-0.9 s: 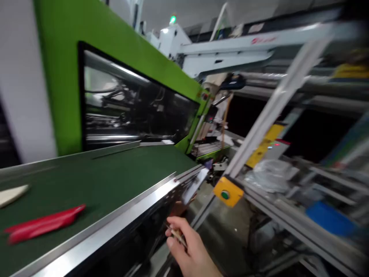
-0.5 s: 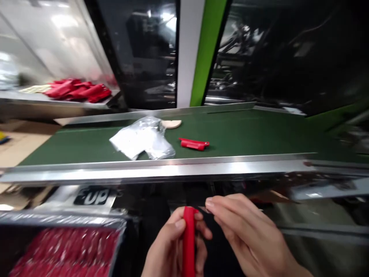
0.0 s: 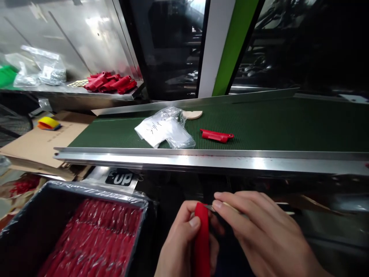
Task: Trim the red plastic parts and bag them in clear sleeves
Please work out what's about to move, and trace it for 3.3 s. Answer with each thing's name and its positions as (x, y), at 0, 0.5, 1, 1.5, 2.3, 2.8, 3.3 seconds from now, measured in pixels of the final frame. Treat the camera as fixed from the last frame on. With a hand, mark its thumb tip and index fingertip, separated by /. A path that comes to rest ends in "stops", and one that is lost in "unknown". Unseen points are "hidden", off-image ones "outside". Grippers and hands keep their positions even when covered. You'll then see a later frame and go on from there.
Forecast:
red plastic part: (202, 242) (202, 247) (193, 241) (188, 229) (196, 245) (196, 249) (198, 252)
cream utility knife: (242, 211) (242, 218) (235, 245) (234, 248) (238, 222) (245, 223) (247, 226)
left hand: (198, 213)/(208, 217) (195, 213)/(207, 223) (191, 204)/(200, 210) (185, 192)/(193, 196) (218, 239)/(206, 223) (212, 253)/(210, 235) outside/(217, 247)
right hand: (239, 224)/(214, 208) (239, 231)/(213, 216) (229, 248)/(205, 242) (237, 255)/(213, 247) (236, 226)/(211, 214) (244, 233)/(221, 221) (238, 229)/(217, 216)

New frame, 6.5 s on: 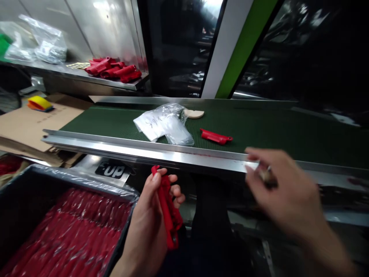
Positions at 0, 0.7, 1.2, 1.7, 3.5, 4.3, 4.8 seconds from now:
red plastic part: (166, 208) (168, 200) (181, 188) (164, 182) hidden (192, 187) (189, 205)
cream utility knife: (265, 174) (259, 144) stops
clear plastic sleeve: hidden hidden hidden hidden (166, 187) (176, 207) (179, 193)
left hand: (162, 176)/(167, 171) (155, 177)/(162, 176) (154, 187)/(159, 183) (140, 182)/(147, 183) unknown
right hand: (248, 173)/(242, 157) (185, 234)/(178, 220) (206, 193)/(205, 183) (188, 176)/(185, 174) (155, 208)/(169, 217) (209, 202)/(206, 198) (210, 227)/(198, 222)

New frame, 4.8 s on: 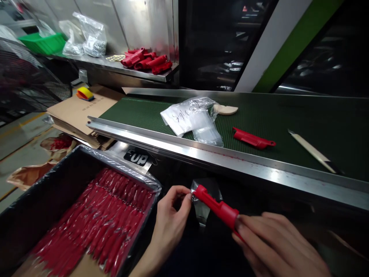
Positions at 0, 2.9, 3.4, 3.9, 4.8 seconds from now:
red plastic part: (254, 139) (249, 138) (233, 145) (259, 122) (220, 202)
right hand: (244, 239)/(231, 230) (259, 139)/(267, 140) (244, 140)/(241, 135) (257, 133)/(251, 107) (255, 217)/(248, 209)

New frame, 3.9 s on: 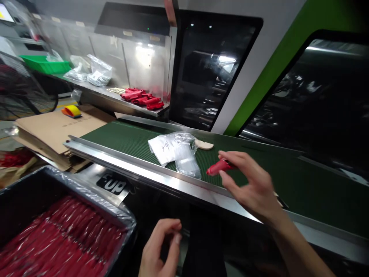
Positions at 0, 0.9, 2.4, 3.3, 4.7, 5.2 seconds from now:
red plastic part: (222, 166) (197, 237) (194, 238) (187, 233) (160, 261) (149, 265)
left hand: (179, 233)/(180, 224) (176, 242)/(165, 223) (173, 240)/(169, 225) (171, 235)/(163, 218) (171, 265)/(176, 245) unknown
right hand: (223, 173)/(217, 154) (225, 253)/(219, 244) (222, 246)/(214, 253) (216, 256)/(205, 245) (186, 171)/(187, 172) (187, 159)/(190, 160)

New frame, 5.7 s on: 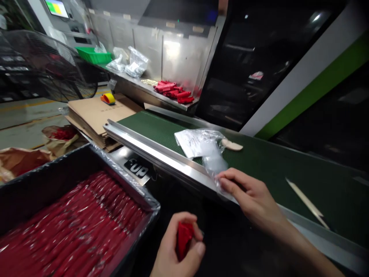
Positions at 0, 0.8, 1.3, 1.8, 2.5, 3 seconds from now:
red plastic part: (184, 239) (186, 240) (210, 253) (212, 245) (215, 235) (196, 247)
clear plastic sleeve: (219, 183) (210, 231) (217, 236) (202, 227) (198, 213) (194, 245)
left hand: (203, 239)/(194, 217) (198, 239)/(194, 226) (201, 253)/(208, 225) (192, 220)/(190, 223) (193, 230)/(194, 233) (182, 223)/(184, 227)
right hand: (221, 178)/(215, 180) (213, 241)/(209, 238) (215, 263)/(209, 257) unknown

